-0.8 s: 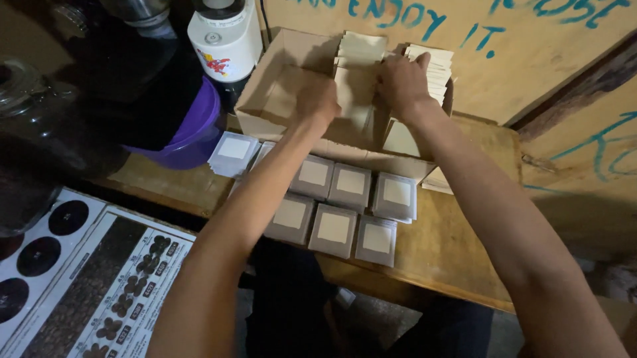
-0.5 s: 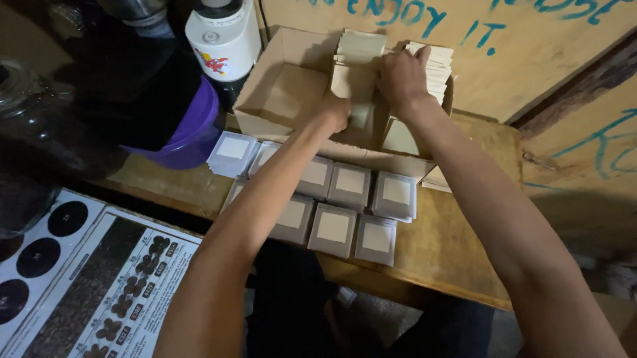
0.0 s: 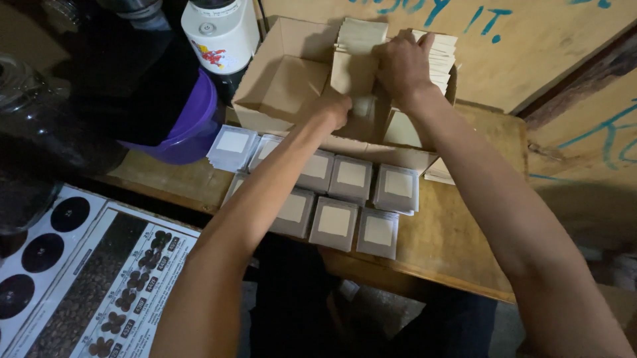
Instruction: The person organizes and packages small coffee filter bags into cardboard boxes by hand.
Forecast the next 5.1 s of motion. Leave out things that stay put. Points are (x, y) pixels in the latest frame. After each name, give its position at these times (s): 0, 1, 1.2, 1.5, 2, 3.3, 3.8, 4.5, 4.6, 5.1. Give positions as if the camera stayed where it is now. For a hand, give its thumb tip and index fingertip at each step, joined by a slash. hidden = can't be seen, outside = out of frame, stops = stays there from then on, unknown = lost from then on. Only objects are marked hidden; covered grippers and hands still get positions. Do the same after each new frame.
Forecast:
tan paper sachet: (439, 171) (439, 171) (439, 171) (439, 171) (479, 177) (309, 301) (327, 292) (340, 289) stops
left hand: (332, 114)/(338, 115) (342, 108)/(352, 109) (357, 98)/(362, 96) (367, 108)/(372, 91) (342, 181)/(346, 167) (348, 235)/(328, 248) (341, 232)/(327, 241) (340, 234)/(328, 238) (340, 234)/(330, 237) (345, 236)/(334, 236)
right hand: (384, 64)/(382, 62) (475, 57)/(486, 44) (506, 108)/(516, 98) (461, 146)/(482, 148) (467, 148)/(486, 148) (408, 241)/(413, 233) (402, 250)/(423, 247) (402, 253)/(422, 248) (401, 253)/(419, 248) (403, 248)/(402, 259)

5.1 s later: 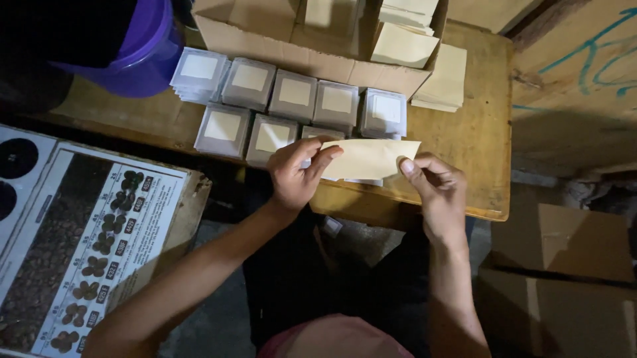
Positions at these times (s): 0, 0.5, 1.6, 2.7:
tan paper sachet: (368, 159) (365, 168) (397, 148) (316, 120)
left hand: (343, 149)/(330, 149) (331, 147)/(331, 159) (343, 151)/(341, 129) (341, 146)/(290, 86)
right hand: (401, 161)/(398, 173) (406, 172)/(393, 168) (438, 163)/(423, 143) (390, 168)/(397, 161)

